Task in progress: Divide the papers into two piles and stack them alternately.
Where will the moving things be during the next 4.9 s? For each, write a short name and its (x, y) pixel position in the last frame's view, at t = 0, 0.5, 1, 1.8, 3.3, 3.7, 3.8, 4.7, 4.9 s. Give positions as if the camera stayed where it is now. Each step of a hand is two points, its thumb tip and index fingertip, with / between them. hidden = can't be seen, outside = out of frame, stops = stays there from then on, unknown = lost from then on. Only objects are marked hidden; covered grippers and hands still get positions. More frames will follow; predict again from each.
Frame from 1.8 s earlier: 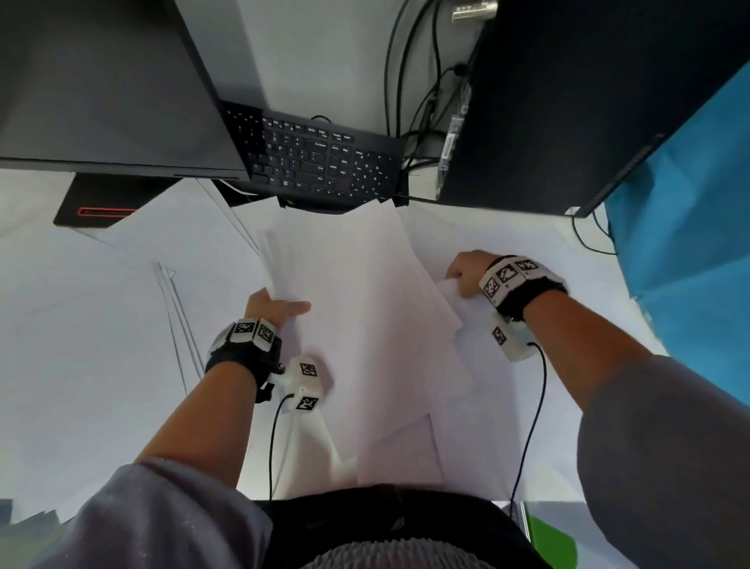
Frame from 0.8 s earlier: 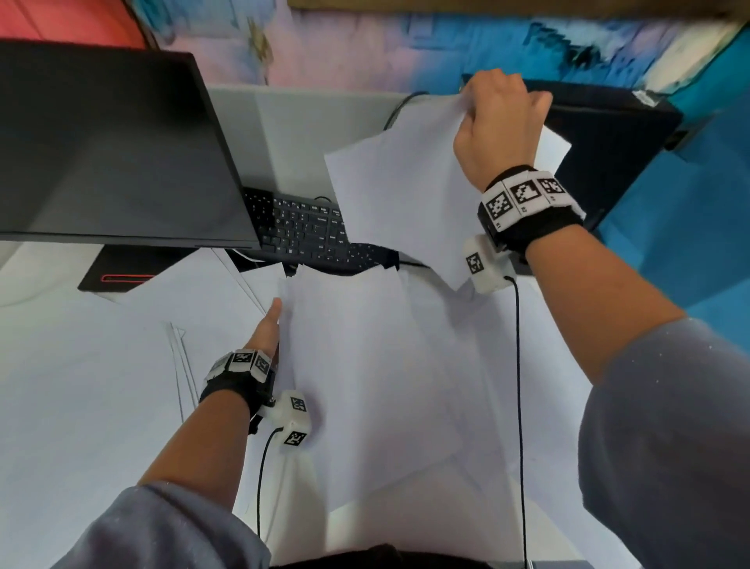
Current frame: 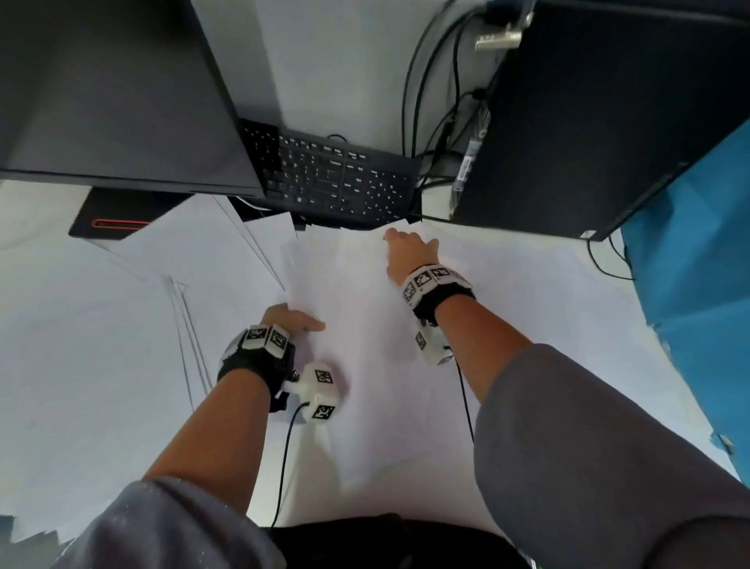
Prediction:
thick stack of white paper: (357, 346) (343, 315) (336, 328) (341, 336) (414, 346) (384, 357) (393, 358) (402, 358) (398, 353)
fanned bunch of white sheets: hidden (510, 332) (492, 341) (503, 345) (596, 89) (461, 304) (451, 333) hidden hidden
left hand: (326, 329)/(296, 318) (301, 310)/(299, 294) (284, 325)/(275, 309) (284, 322)/(282, 297) (320, 323)/(318, 296) (331, 332)/(328, 318) (323, 332)/(325, 328) (329, 317)/(320, 311) (327, 309)/(320, 312)
right hand: (397, 257)/(386, 238) (551, 308)/(588, 295) (506, 349)/(561, 320) (551, 362)/(568, 368) outside/(747, 124) (552, 278)/(538, 268) (516, 305)/(518, 295) (516, 289)/(515, 292) (483, 280)/(487, 270)

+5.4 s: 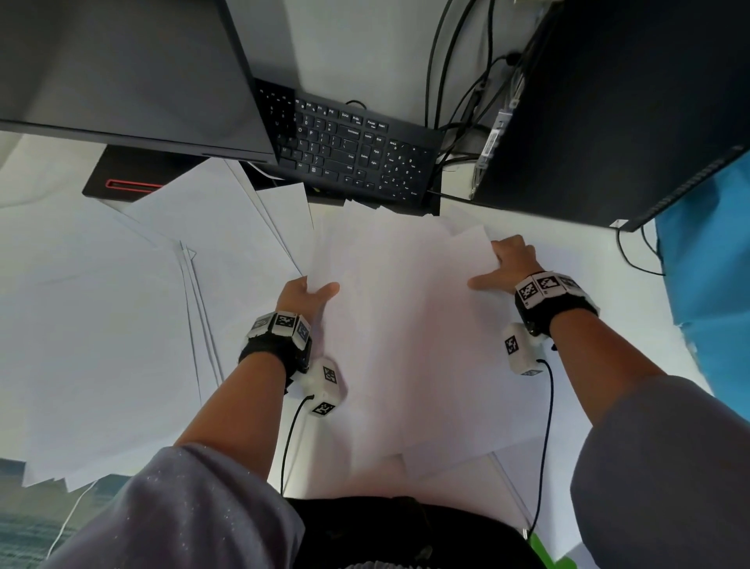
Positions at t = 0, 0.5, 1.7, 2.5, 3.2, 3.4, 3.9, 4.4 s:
thick stack of white paper: (404, 337) (410, 341) (409, 336) (403, 342) (400, 342) (395, 340) (399, 337) (388, 335)
left hand: (336, 284)/(331, 289) (339, 278)/(326, 297) (335, 283)/(326, 302) (345, 279)/(326, 293) (317, 293)/(318, 314) (317, 290)/(316, 307) (318, 287)/(320, 302) (318, 269)/(318, 294)
right hand: (469, 282)/(490, 256) (479, 284)/(486, 271) (479, 282)/(510, 251) (490, 314)/(518, 312) (527, 307)/(519, 311) (510, 285)/(534, 287) (504, 301)/(508, 305) (478, 228)/(484, 222)

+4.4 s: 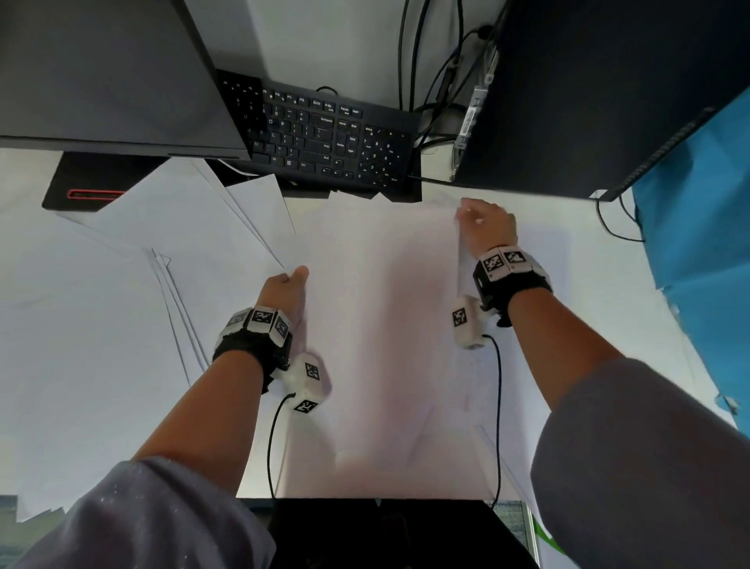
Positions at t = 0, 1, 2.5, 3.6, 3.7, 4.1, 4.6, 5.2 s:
thick stack of white paper: (381, 326) (374, 339) (320, 298) (311, 312) (306, 310) (315, 318) (316, 318) (343, 366)
thin stack of white sheets: hidden (527, 310) (592, 172) (474, 279) (500, 261) (488, 312) (468, 301) (454, 205)
left hand: (304, 266)/(306, 292) (337, 321)/(316, 291) (277, 290)/(263, 276) (268, 313)/(250, 294) (259, 313)/(240, 293) (254, 318)/(238, 298) (252, 318)/(237, 297) (288, 337)/(280, 317)
right hand: (461, 211)/(466, 204) (438, 330)/(453, 275) (693, 181)/(694, 159) (505, 275)/(519, 265) (545, 264)/(558, 257) (530, 297)/(549, 296) (498, 292)/(518, 286) (514, 205)/(521, 175)

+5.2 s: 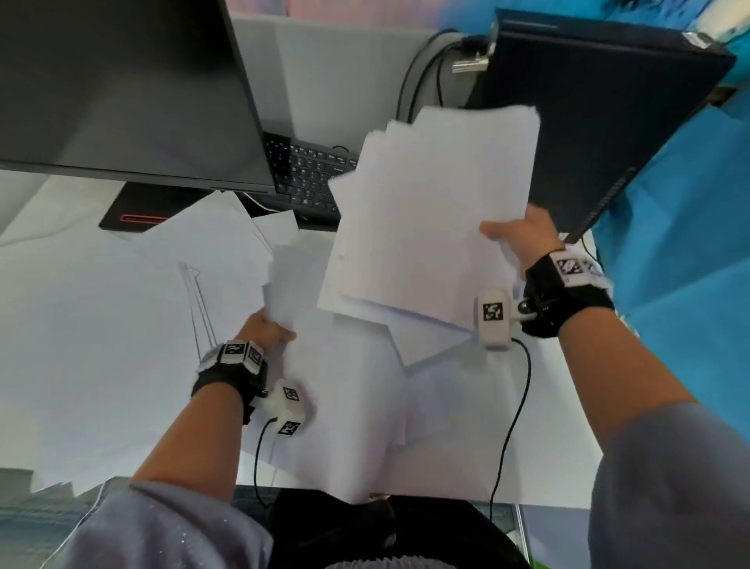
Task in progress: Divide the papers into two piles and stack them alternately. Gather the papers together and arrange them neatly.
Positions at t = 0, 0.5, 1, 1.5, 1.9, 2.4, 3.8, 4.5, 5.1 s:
thick stack of white paper: (340, 370) (355, 359) (373, 331) (419, 136) (391, 218) (390, 229) (394, 197) (389, 198) (386, 202)
left hand: (294, 338)/(288, 322) (314, 310)/(303, 322) (325, 321)/(319, 311) (343, 193)/(334, 185) (337, 226)/(319, 199) (335, 214)/(315, 195) (296, 184)/(313, 196) (327, 202)/(314, 193) (333, 184)/(317, 156)
right hand: (481, 227)/(487, 207) (415, 308)/(466, 284) (419, 304)/(464, 275) (494, 180)/(501, 177) (450, 206)/(465, 187) (463, 233)/(463, 185) (456, 228)/(466, 203) (446, 219)/(457, 194) (463, 197)/(472, 160)

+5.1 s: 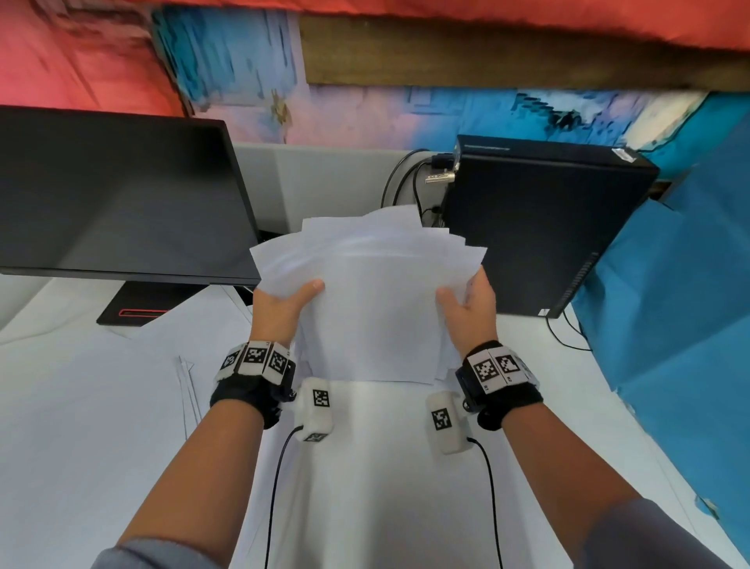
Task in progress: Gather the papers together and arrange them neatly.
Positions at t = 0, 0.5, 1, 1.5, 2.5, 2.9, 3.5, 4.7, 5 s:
thick stack of white paper: (373, 299) (376, 306) (374, 309) (373, 307) (386, 316) (385, 305) (404, 294) (400, 285) (398, 284)
small bunch of white sheets: hidden hidden hidden hidden (270, 208) (162, 233) (309, 375) (288, 429) (290, 411)
left hand: (323, 284)/(308, 261) (341, 287)/(321, 255) (278, 269)/(288, 281) (276, 262)/(274, 282) (201, 186)/(184, 159) (64, 191)/(51, 171) (265, 298)/(255, 296) (219, 360)/(203, 360) (216, 351)/(202, 357)
right hand: (443, 292)/(447, 259) (436, 297)/(455, 249) (433, 302)/(439, 284) (433, 294)/(433, 285) (438, 290)/(437, 278) (434, 285)/(434, 273) (434, 285)/(435, 271) (442, 274)/(440, 264) (439, 273)/(436, 264)

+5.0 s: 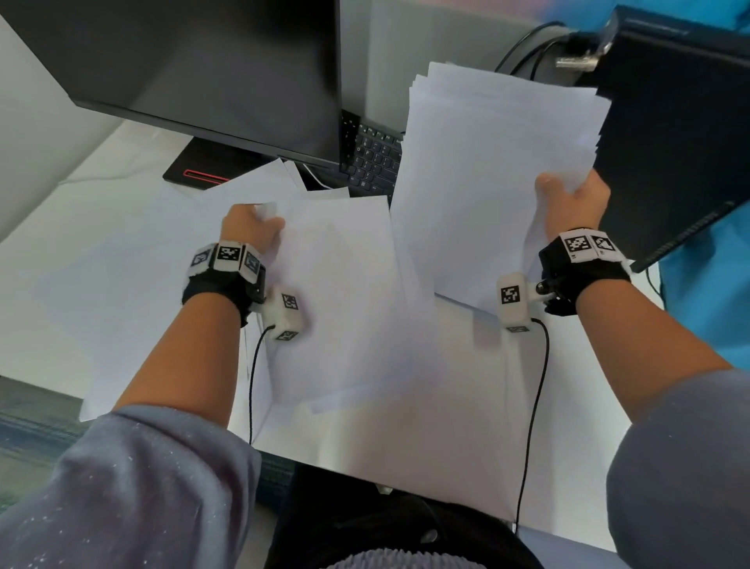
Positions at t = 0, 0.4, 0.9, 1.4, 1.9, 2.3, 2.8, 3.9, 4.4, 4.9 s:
thick stack of white paper: (490, 188) (487, 187) (492, 188) (461, 193) (477, 214) (508, 175) (489, 198) (520, 112) (435, 315) (439, 325)
small bunch of white sheets: (342, 299) (394, 318) (394, 322) hidden hidden hidden hidden hidden hidden hidden
left hand: (281, 225)/(265, 228) (326, 284)/(268, 283) (335, 289)/(314, 283) (376, 167)/(363, 152) (439, 149)/(410, 155) (472, 123)/(448, 115) (443, 161)/(432, 140) (469, 95)/(446, 94) (390, 261)/(366, 270) (388, 284)/(361, 280)
right hand: (543, 183)/(546, 170) (543, 179)/(548, 168) (543, 181)/(551, 171) (540, 171)/(540, 149) (545, 178)/(538, 175) (561, 185)/(577, 161) (552, 192)/(564, 168) (592, 117)/(597, 91) (511, 297)/(511, 289) (504, 345)/(519, 334)

